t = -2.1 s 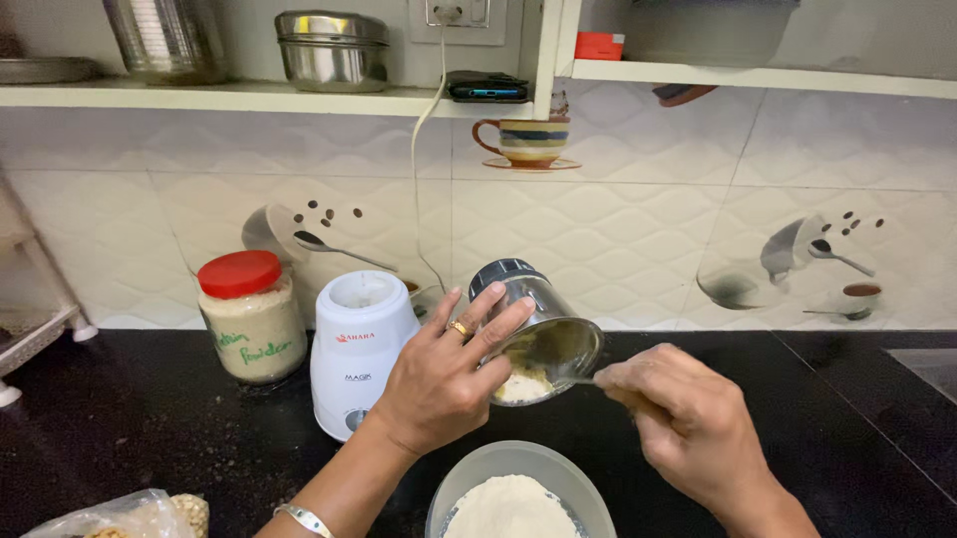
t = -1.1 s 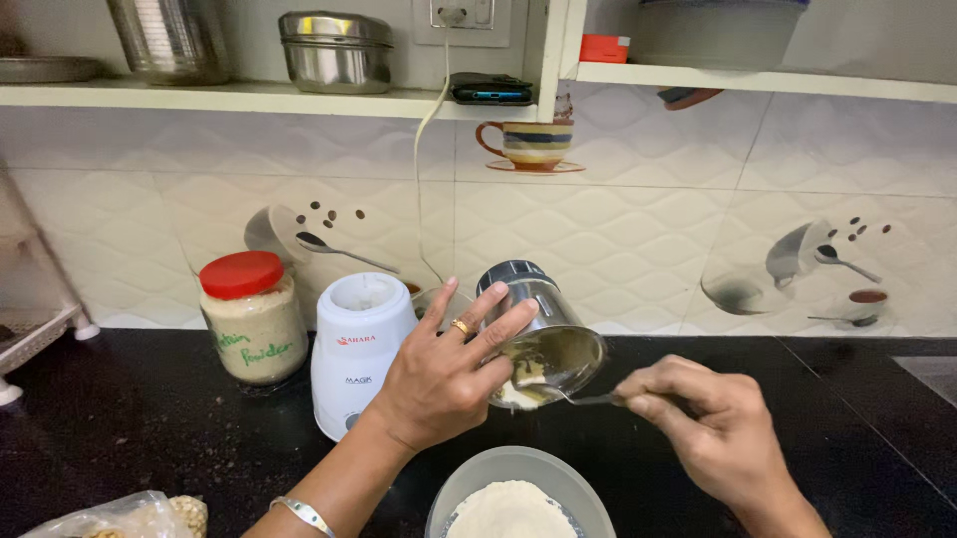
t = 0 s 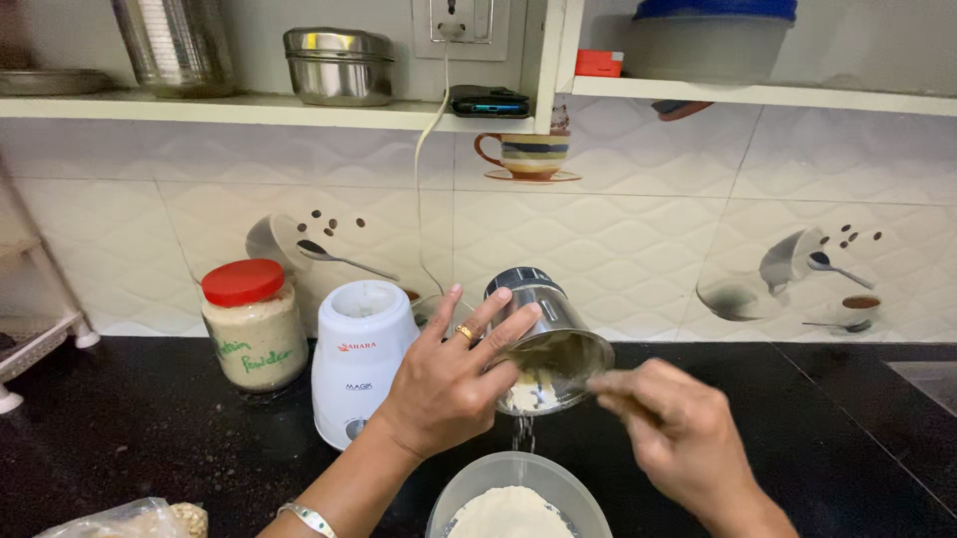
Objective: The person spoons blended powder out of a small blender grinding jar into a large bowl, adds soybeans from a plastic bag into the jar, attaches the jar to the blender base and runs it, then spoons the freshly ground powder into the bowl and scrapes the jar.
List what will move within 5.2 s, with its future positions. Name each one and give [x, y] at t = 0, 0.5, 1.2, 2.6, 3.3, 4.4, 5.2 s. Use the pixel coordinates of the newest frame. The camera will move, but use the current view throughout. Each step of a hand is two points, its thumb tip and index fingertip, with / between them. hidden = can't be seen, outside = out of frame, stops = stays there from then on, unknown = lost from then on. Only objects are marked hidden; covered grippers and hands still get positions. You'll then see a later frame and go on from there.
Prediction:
small steel grinding jar: [544, 341] [543, 333] [547, 316] [548, 332] [550, 332] [398, 433] outside
metal spoon: [583, 384] [589, 387] [586, 406] [604, 391] [594, 407] [607, 527] outside
left hand: [501, 375]/[494, 380] [502, 367]/[491, 374] [505, 350]/[487, 359] [516, 366]/[494, 369] [511, 362]/[490, 369] [397, 484]/[374, 489] outside
right hand: [615, 401]/[605, 379] [625, 400]/[616, 382] [634, 413]/[622, 399] [643, 405]/[638, 385] [634, 408]/[626, 392] [631, 520]/[628, 512] outside

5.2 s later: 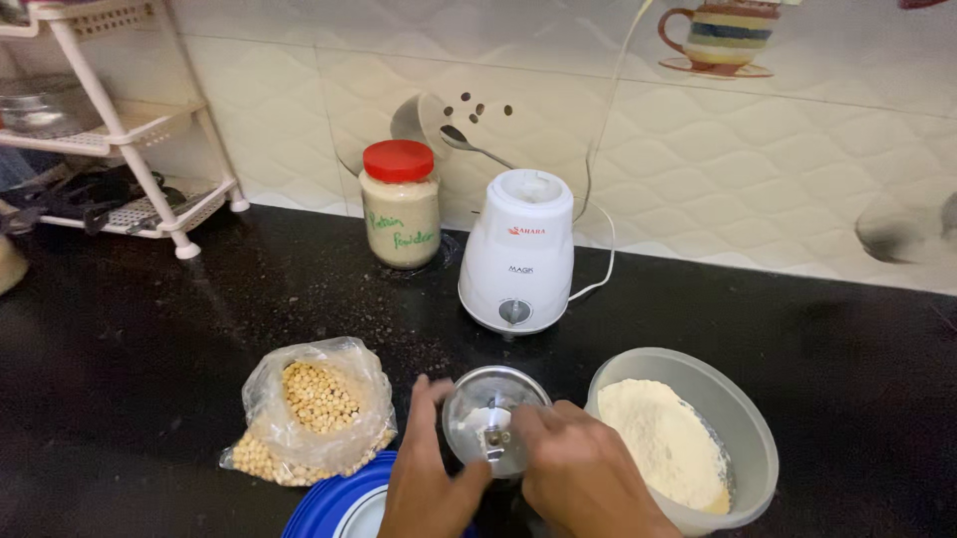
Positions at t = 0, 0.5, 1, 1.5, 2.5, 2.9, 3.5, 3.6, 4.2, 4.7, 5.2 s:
small steel grinding jar: [493, 421] [500, 446] [503, 457] [497, 464] [499, 462] [510, 461] [659, 384] [671, 385] [765, 333] [828, 276] [807, 257]
metal spoon: [505, 426] [521, 437] [506, 462] [498, 479] [490, 468] [524, 462] [687, 378] [709, 365] [846, 337] [848, 332] [844, 300]
left hand: [476, 451]/[452, 396] [480, 415]/[514, 383] [501, 422]/[529, 395] [497, 428]/[533, 410] [506, 425]/[540, 412] [501, 420]/[536, 398] [621, 344]/[691, 314] [646, 338]/[719, 319] [730, 291]/[799, 268] [751, 287]/[834, 250] [734, 262]/[757, 250]
right hand: [538, 450]/[525, 427] [549, 462]/[532, 426] [524, 488]/[513, 478] [541, 512]/[512, 478] [523, 526]/[499, 483] [566, 508]/[546, 476] [712, 431]/[687, 388] [751, 425]/[720, 382] [904, 393]/[881, 357] [887, 389]/[864, 339] [894, 359]/[878, 309]

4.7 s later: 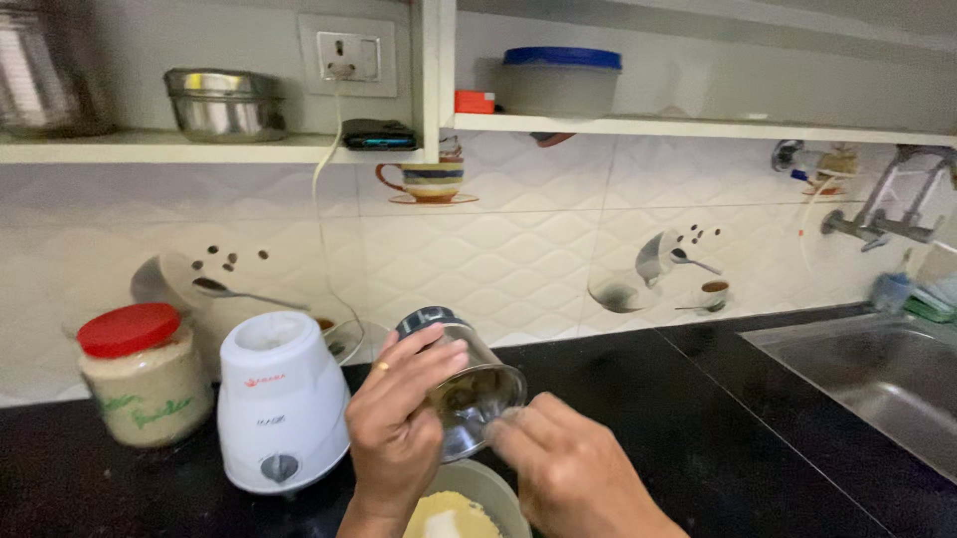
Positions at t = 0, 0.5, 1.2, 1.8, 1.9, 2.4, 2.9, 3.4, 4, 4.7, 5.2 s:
small steel grinding jar: [464, 381] [448, 368] [447, 367] [441, 356] [442, 355] [442, 356] [445, 355] [451, 355] [459, 352] [464, 355] [465, 358]
metal spoon: [490, 424] [488, 395] [491, 400] [476, 396] [472, 422] [473, 422] [489, 402] [493, 389] [505, 415] [524, 421] [521, 428]
left hand: [416, 404]/[456, 362] [400, 384]/[402, 374] [411, 381]/[410, 379] [414, 373]/[415, 372] [412, 373]/[414, 371] [409, 370]/[406, 371] [403, 373]/[402, 371] [403, 372]/[399, 371] [411, 377]/[407, 377] [425, 383]/[422, 380] [427, 386]/[428, 383]
right hand: [529, 466]/[496, 430] [534, 435]/[504, 399] [532, 428]/[502, 401] [511, 417]/[493, 398] [511, 439]/[490, 421] [516, 440]/[491, 418] [522, 416]/[502, 399] [524, 412]/[507, 392] [541, 433]/[521, 413] [578, 446]/[550, 418] [566, 447]/[547, 426]

